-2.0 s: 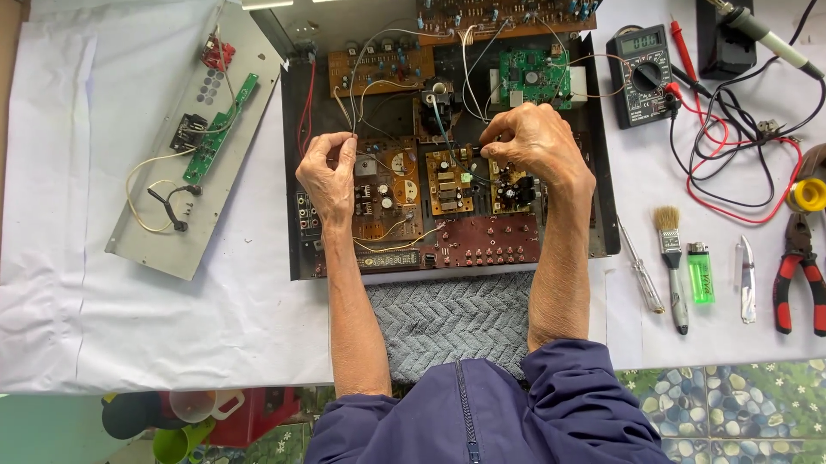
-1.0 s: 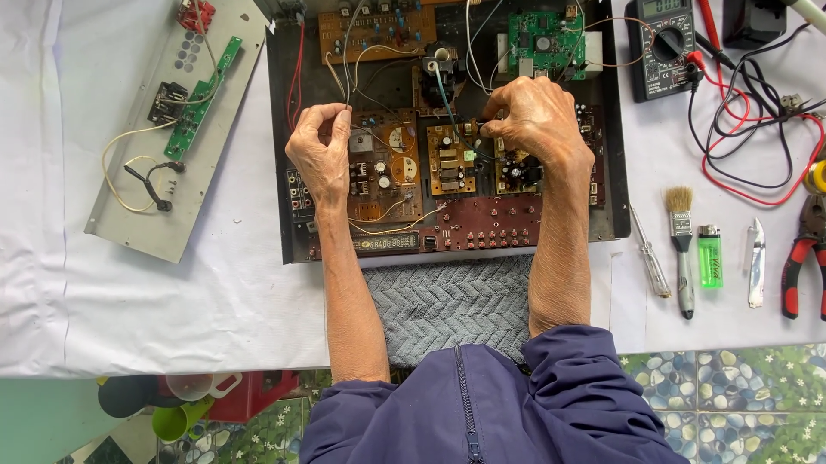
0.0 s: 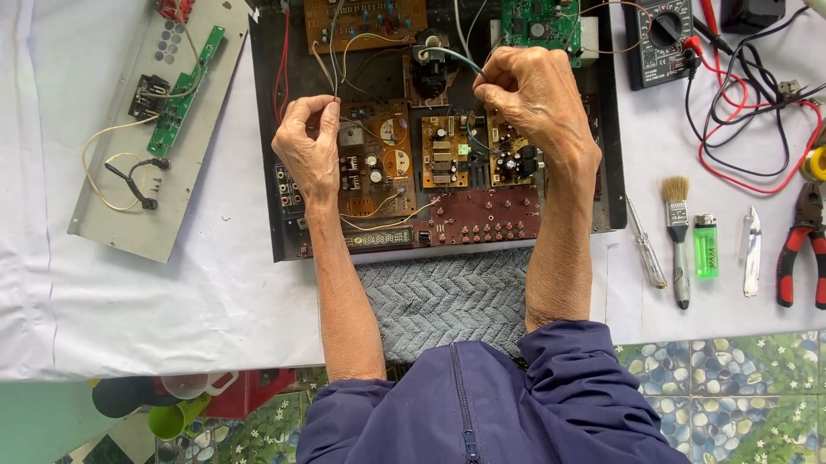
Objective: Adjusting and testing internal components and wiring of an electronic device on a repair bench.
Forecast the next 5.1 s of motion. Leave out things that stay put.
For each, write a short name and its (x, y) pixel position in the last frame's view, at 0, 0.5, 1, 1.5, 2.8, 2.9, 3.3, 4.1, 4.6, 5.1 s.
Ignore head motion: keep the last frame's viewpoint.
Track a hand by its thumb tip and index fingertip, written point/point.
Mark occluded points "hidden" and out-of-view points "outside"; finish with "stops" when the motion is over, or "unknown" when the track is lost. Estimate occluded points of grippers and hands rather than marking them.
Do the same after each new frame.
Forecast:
small yellow circuit board: (445, 152) (445, 152) (445, 152) (437, 155) (431, 141) (432, 141) (439, 146) stops
blue-green wire: (456, 55) (465, 50) (456, 70) (434, 71) (434, 71) (434, 71) (434, 71) (439, 77) (432, 75) (432, 75)
right hand: (482, 89)/(478, 95) (503, 73)/(486, 73) (470, 109)/(481, 110) (432, 187)/(435, 129) (441, 144)/(427, 122) (438, 152)/(424, 126) (439, 181)/(431, 148) (472, 112)/(456, 105) (489, 113)/(457, 104) (495, 111)/(460, 106)

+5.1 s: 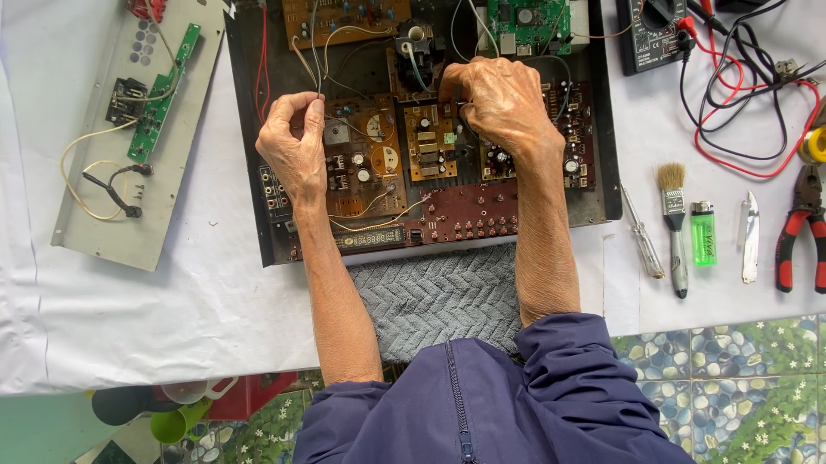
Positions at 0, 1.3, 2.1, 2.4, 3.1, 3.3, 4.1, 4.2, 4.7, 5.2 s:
blue-green wire: (416, 68) (441, 36) (421, 73) stops
white wire: (484, 26) (484, 26) (484, 26) (484, 26) (467, 5) outside (467, 16) stops
left hand: (317, 100)/(321, 101) (316, 102)/(320, 102) (318, 103)/(321, 103) (318, 104)/(321, 105) (317, 102)/(319, 106) (317, 102)/(318, 106) (301, 105)/(309, 104) (301, 104)/(309, 104) (322, 108)/(318, 106) (320, 110)/(321, 112)
right hand: (482, 104)/(446, 99) (472, 64)/(467, 60) (465, 83)/(445, 71) outside (476, 73)/(478, 48) (494, 55)/(492, 55) (507, 42)/(512, 27) (522, 32)/(521, 20) (555, 1)/(547, 2) (551, 1)/(543, 4)

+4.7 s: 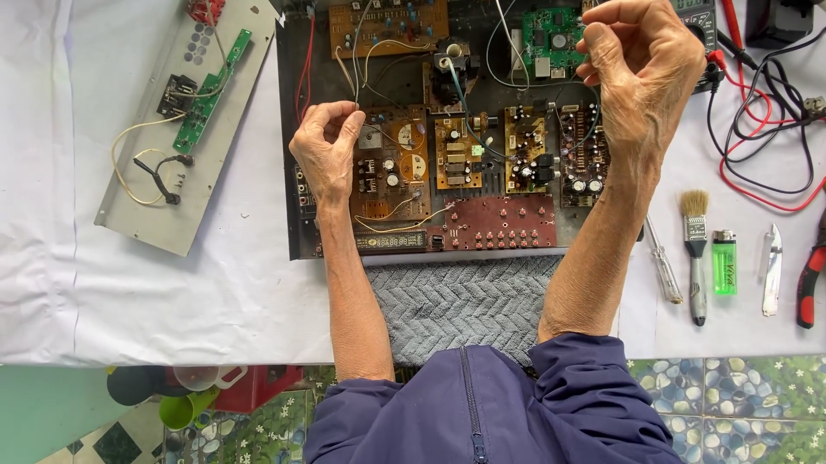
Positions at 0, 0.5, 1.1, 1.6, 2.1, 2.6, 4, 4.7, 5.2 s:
thin gray wire: (355, 52) (355, 53) (357, 52) (357, 50) (357, 52) (359, 54) (361, 52) (368, 55) (379, 59)
left hand: (360, 111)/(357, 109) (358, 114)/(359, 115) (366, 112)/(365, 110) (366, 115)/(367, 111) (369, 113)/(368, 110) (372, 114)/(371, 113) (380, 116)/(380, 114) (381, 124)/(380, 117) (385, 136)/(383, 122)
right hand: (595, 24)/(587, 25) (591, 24)/(584, 27) (589, 28)/(581, 28) (547, 52)/(547, 56) (528, 66)/(525, 71) (524, 65)/(524, 68) (417, 133)/(409, 132) (404, 133)/(396, 130) (409, 126)/(413, 122)

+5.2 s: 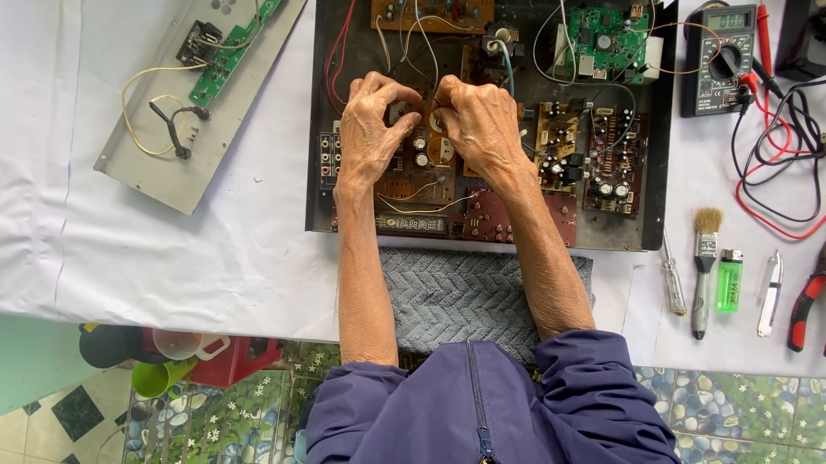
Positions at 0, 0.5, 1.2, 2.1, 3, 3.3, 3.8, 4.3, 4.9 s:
clear-handled screwdriver: (671, 268) (671, 268) (671, 268) (671, 268) (482, 175) (478, 164) (468, 157) (472, 165) (466, 166)
thin gray wire: (425, 36) (428, 43) (408, 30) (410, 7) (405, 24) (404, 28) (405, 27) (406, 32) (409, 35)
left hand: (419, 117)/(419, 102) (417, 114)/(428, 113) (422, 118)/(431, 103) (422, 114)/(424, 109) (426, 113)/(422, 114) (423, 110)/(420, 114) (425, 108)/(419, 111) (430, 121)/(433, 111) (429, 118)/(438, 113)
right hand: (442, 111)/(447, 107) (448, 107)/(453, 104) (426, 112)/(449, 101) (701, 295)/(714, 290) (501, 195)/(492, 175) (500, 181)/(486, 159) (490, 172)/(479, 158) (478, 172)/(475, 160) (472, 180)/(472, 163)

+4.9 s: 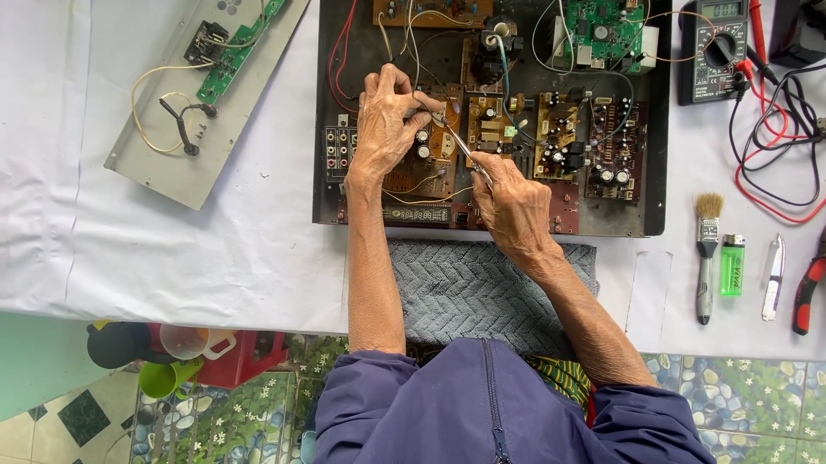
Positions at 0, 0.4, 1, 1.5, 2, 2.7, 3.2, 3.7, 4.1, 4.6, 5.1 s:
left hand: (431, 112)/(440, 107) (428, 111)/(440, 107) (428, 110)/(440, 106) (429, 109)/(438, 100) (423, 108)/(437, 101) (426, 109)/(436, 98) (431, 106)/(429, 94) (421, 108)/(432, 102) (429, 107)/(438, 107) stops
right hand: (475, 172)/(475, 155) (475, 172)/(474, 158) (480, 172)/(472, 155) (485, 171)/(473, 156) (477, 168)/(470, 156) (490, 166)/(478, 148) (481, 153)/(481, 148) (480, 151)/(480, 149) (480, 154)/(476, 150) (476, 163)/(473, 152) (488, 178)/(477, 159)

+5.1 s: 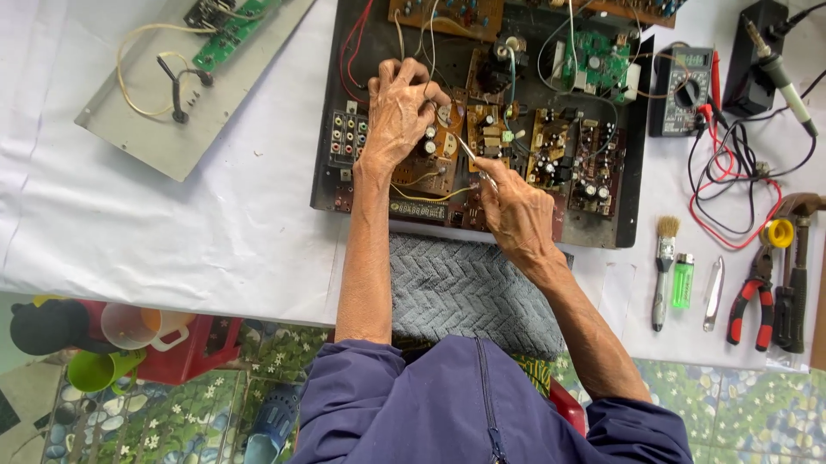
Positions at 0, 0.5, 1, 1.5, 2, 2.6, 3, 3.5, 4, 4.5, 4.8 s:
clear-handled screwdriver: (478, 164) (498, 167) (474, 150) (473, 148) (467, 148) (468, 149) (474, 155) (485, 150) (475, 145) (474, 152) (471, 151)
right hand: (487, 180)/(480, 160) (509, 182)/(503, 162) (485, 164)/(479, 148) (485, 162)/(477, 146) (477, 166)/(475, 152) (478, 166)/(472, 154) (480, 166)/(474, 154) (497, 165)/(492, 151) (486, 155)/(481, 146) (484, 163)/(480, 154) (486, 165)/(479, 153)

